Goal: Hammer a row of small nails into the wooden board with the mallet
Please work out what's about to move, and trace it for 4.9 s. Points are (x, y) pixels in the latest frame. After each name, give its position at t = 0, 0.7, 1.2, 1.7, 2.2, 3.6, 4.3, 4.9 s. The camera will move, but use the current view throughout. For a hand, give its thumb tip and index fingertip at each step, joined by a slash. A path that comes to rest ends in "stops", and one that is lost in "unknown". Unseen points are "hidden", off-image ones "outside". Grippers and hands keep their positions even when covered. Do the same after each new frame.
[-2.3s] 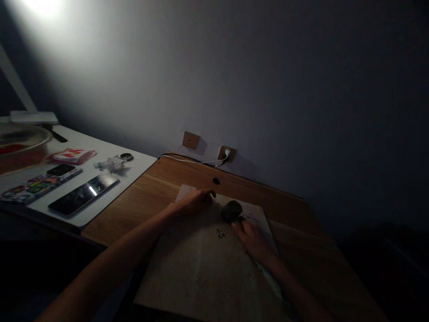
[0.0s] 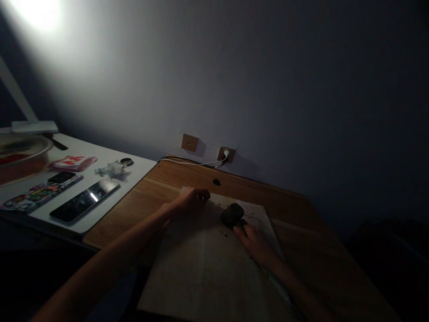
rubber mallet with pale handle: (241, 225) (241, 226) (230, 217) (214, 203) (221, 203) (226, 222) (209, 202) (224, 228)
left hand: (202, 200)/(209, 200) (201, 203)/(205, 202) (201, 202)/(209, 199) (204, 205)/(208, 190) (210, 226)/(209, 221) (194, 201)/(198, 201) (197, 201)/(201, 189) (197, 203)/(201, 191)
right hand: (235, 227)/(233, 229) (236, 227)/(233, 229) (228, 216)/(228, 224) (215, 205)/(215, 210) (218, 201)/(218, 207) (224, 222)/(223, 224) (207, 203)/(206, 205) (225, 205)/(221, 213)

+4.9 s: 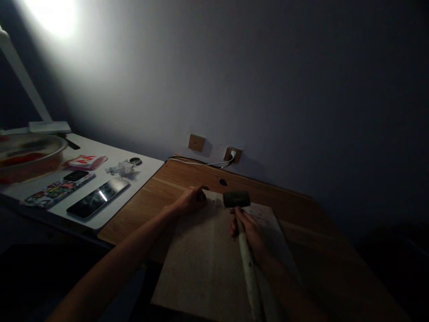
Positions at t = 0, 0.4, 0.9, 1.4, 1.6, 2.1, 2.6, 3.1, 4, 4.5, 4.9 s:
rubber mallet with pale handle: (241, 227) (248, 243) (258, 264) (270, 270) stops
square wooden board: (223, 249) (223, 249) (223, 249) (223, 249) (223, 249) (226, 247) (225, 246) (218, 239) (310, 249) (308, 249) (292, 244)
left hand: (204, 203)/(209, 191) (205, 203)/(209, 192) (205, 204)/(209, 194) (194, 214)/(199, 206) (179, 252)/(191, 246) (173, 265)/(185, 247) (168, 258)/(175, 239) (170, 257)/(173, 236) (266, 260)/(272, 257) (286, 288)/(291, 262) (259, 265)/(269, 245)

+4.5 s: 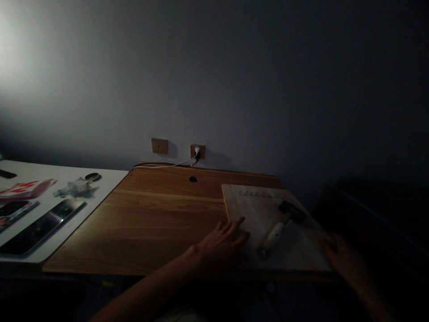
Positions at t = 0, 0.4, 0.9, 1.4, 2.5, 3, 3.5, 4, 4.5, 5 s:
rubber mallet with pale handle: (282, 226) (282, 226) (282, 226) (211, 227) (217, 230) stops
square wooden board: (269, 222) (255, 221) (202, 225) (198, 228) stops
small metal nail: (240, 192) (240, 192) (240, 192) (240, 192) (179, 191) hidden hidden hidden hidden hidden
small metal nail: (245, 193) (245, 193) (245, 193) (245, 193) (245, 193) (245, 193) (182, 190) hidden hidden hidden
small metal nail: (250, 193) (250, 193) (250, 193) (250, 193) (250, 193) (250, 193) (250, 193) (250, 193) (187, 190) hidden
small metal nail: (255, 194) (255, 194) (255, 194) (255, 194) (255, 194) (255, 194) (255, 194) (255, 194) (255, 194) (176, 182)
small metal nail: (267, 195) (267, 195) (267, 195) (267, 195) (267, 195) (267, 195) (267, 195) (267, 195) (198, 186) hidden
small metal nail: (272, 196) (272, 196) (272, 196) (272, 196) (272, 196) (272, 196) (272, 196) (197, 183) hidden hidden
small metal nail: (217, 202) (217, 202) (217, 202) (217, 202) (219, 185) hidden hidden hidden hidden hidden
left hand: (246, 261)/(250, 236) (223, 248)/(230, 227) (155, 241)/(161, 225) (174, 253)/(180, 247) (174, 189)/(181, 189) (174, 178)/(176, 182) (180, 192)/(183, 194) (177, 176)/(178, 180) (186, 193)/(188, 193) (190, 188)/(187, 192)
right hand: (321, 236)/(323, 237) (308, 238)/(309, 238) (255, 236)/(254, 229) (230, 220)/(227, 201) (226, 183)/(226, 188) (214, 194)/(218, 194) (222, 183)/(223, 187) (210, 186)/(217, 190) (208, 186)/(214, 193) (208, 180)/(208, 187)

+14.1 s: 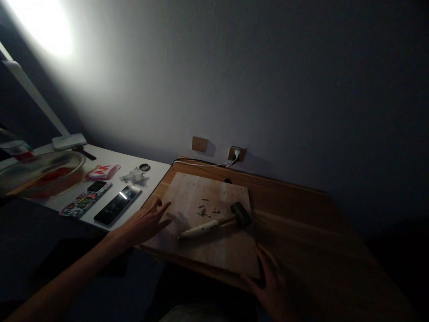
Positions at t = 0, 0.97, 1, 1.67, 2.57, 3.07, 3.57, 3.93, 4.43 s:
rubber mallet with pale handle: (219, 223) (219, 223) (219, 223) (219, 223) (276, 254) (277, 250) (279, 246) stops
square wooden board: (205, 217) (196, 211) (198, 211) (233, 229) stops
right hand: (247, 270)/(256, 246) (229, 249)/(231, 237) (232, 248)/(234, 238) (290, 268)/(284, 259) (270, 253)/(268, 247) unknown

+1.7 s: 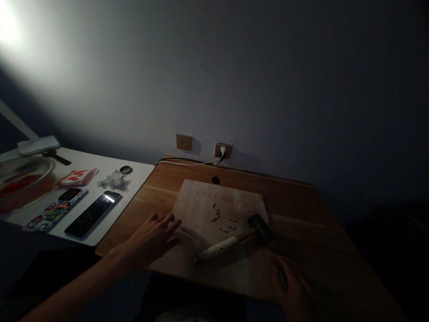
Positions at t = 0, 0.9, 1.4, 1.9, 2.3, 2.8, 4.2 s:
rubber mallet with pale handle: (238, 239) (260, 254) (262, 250) (263, 245) (265, 245) (266, 246) (268, 243)
left hand: (179, 238)/(183, 226) (217, 212)/(219, 216) (230, 215)/(232, 215) (246, 215)/(251, 214) (245, 200)/(249, 201) stops
right hand: (274, 268)/(269, 258) (254, 255)/(253, 246) unknown

